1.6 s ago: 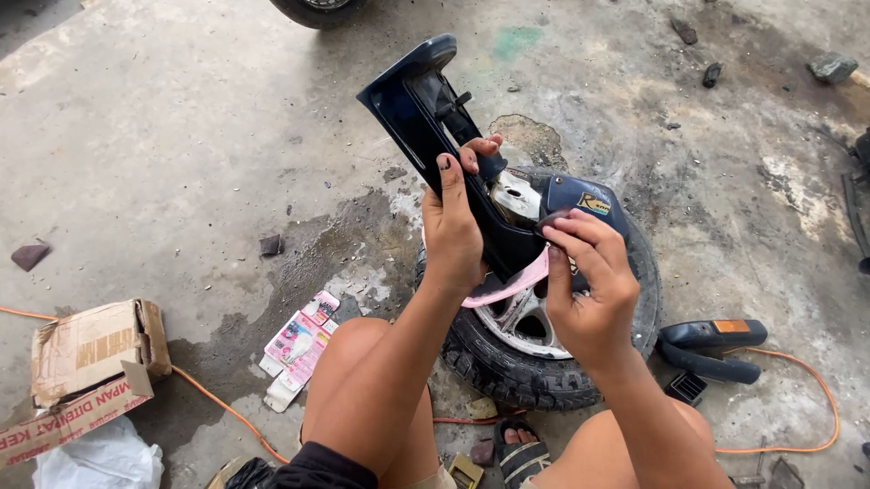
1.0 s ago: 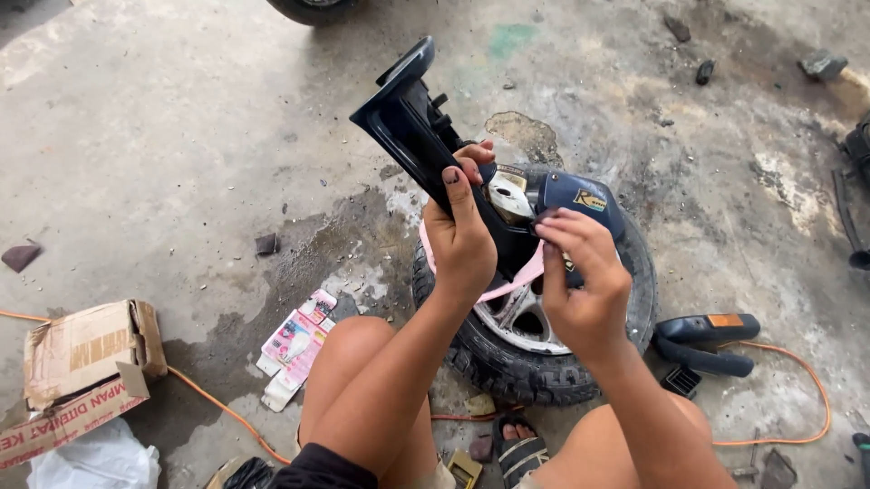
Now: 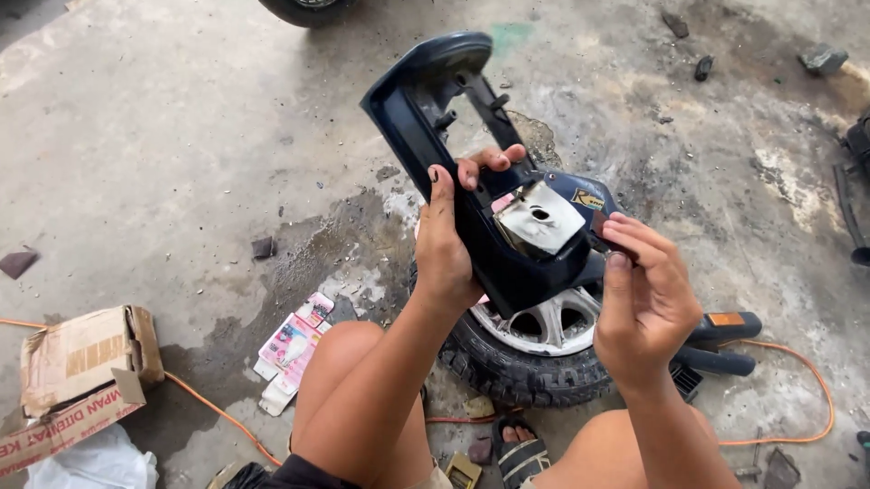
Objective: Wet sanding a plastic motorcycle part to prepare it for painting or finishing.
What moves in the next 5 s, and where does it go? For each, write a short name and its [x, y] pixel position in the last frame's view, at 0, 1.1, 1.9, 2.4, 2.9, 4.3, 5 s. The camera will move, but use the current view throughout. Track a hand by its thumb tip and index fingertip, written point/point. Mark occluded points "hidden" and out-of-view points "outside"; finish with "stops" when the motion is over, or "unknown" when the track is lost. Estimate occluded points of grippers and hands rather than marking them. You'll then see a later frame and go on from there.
dark blue plastic motorcycle cover: [469, 177] [436, 179] [395, 149] [417, 149] [451, 147] [468, 176] [457, 181]
reddish-brown sandpaper piece: [600, 227] hidden [479, 253] [509, 216] [506, 167] hidden [543, 246]
left hand: [428, 168]/[470, 191] [416, 165]/[448, 181] [392, 136]/[421, 155] [415, 135]/[438, 154] [451, 140]/[472, 157] [512, 193]/[473, 154] [469, 192]/[453, 165]
right hand: [612, 247]/[601, 232] [527, 262]/[513, 245] [482, 260]/[476, 251] [513, 218]/[510, 205] [507, 175]/[509, 164] [526, 244]/[532, 233] [533, 250]/[529, 232]

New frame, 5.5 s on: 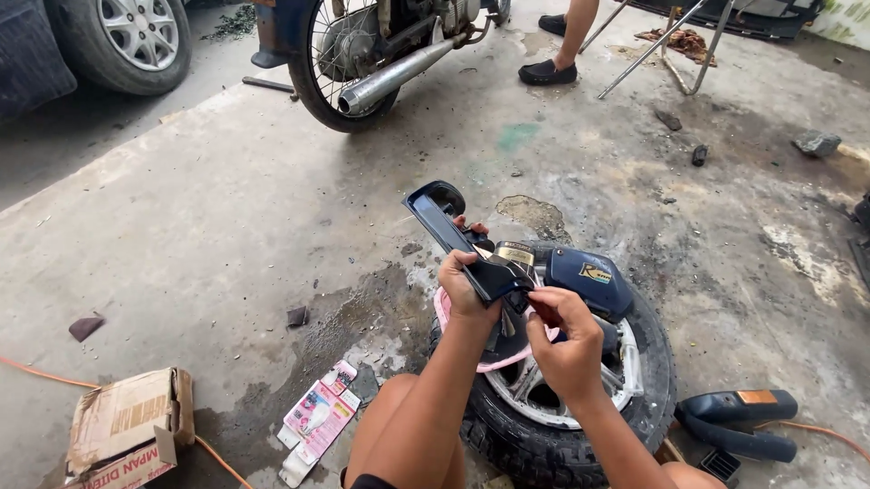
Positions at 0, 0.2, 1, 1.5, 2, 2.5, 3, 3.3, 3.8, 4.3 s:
dark blue plastic motorcycle cover: [466, 244] [465, 249] [463, 241] [461, 238] [451, 252] [452, 247] [445, 248] [441, 250] [445, 254] [452, 250]
reddish-brown sandpaper piece: [545, 312] [541, 312] [535, 305] [531, 301] [528, 280] [528, 270] [523, 275] [515, 289] [521, 281] [550, 297]
left hand: [472, 260]/[472, 235] [464, 252]/[460, 220] [463, 254]/[474, 216] [473, 245]/[460, 220] [498, 266]/[474, 257] [493, 261]/[475, 253] [483, 268]/[455, 244] [483, 266]/[459, 246] [488, 266]/[466, 252] [487, 269]/[472, 256]
right hand: [534, 318]/[532, 297] [532, 318]/[529, 298] [529, 310]/[528, 294] [528, 305]/[526, 298] [534, 301]/[526, 291] [530, 298]/[520, 291] [525, 304]/[523, 288] [526, 304]/[524, 287] [525, 306]/[520, 293] [545, 301]/[543, 287]

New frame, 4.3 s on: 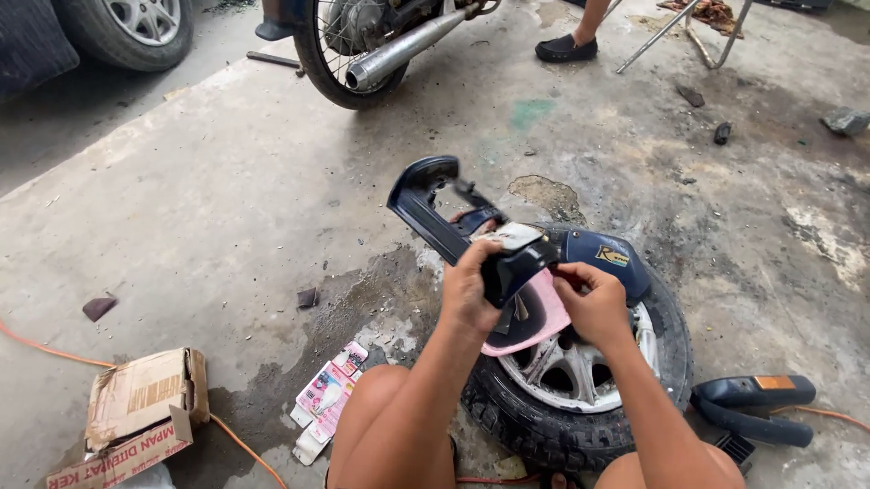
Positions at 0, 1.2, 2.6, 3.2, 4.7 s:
reddish-brown sandpaper piece: [564, 277] [545, 264] [597, 263] [594, 269] [587, 282]
right hand: [559, 281]/[557, 268] [540, 294]/[531, 289] [593, 266]/[621, 242] [595, 266]/[599, 259] [586, 280]/[596, 259]

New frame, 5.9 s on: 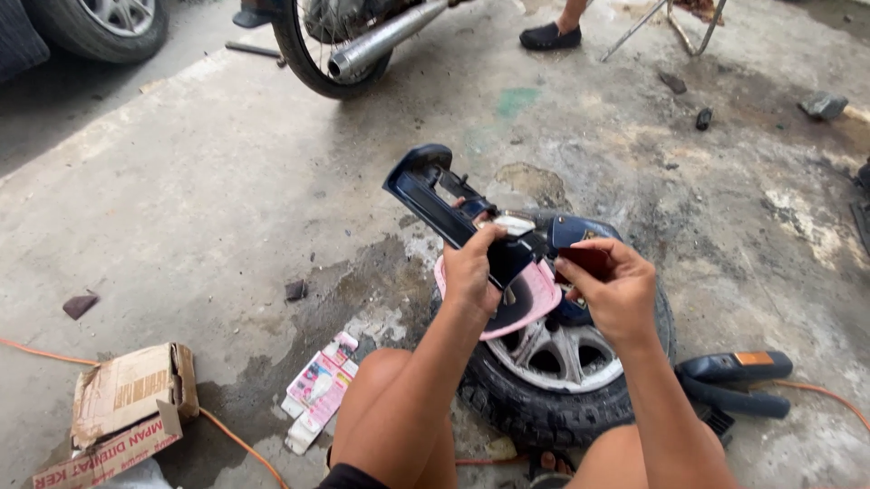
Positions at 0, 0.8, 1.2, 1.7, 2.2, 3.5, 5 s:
dark blue plastic motorcycle cover: [459, 217] [444, 216] stops
left hand: [501, 228]/[476, 212] [497, 225]/[464, 213] [492, 232]/[458, 223] [494, 229]/[460, 224] [490, 230]/[457, 223] [491, 231]/[466, 216] [495, 225]/[460, 214]
right hand: [556, 263]/[572, 249] [537, 257]/[519, 269] [532, 263]/[516, 271] [536, 259]/[519, 270] [526, 260]/[511, 267] [529, 271]/[520, 259] [529, 260]/[518, 259]

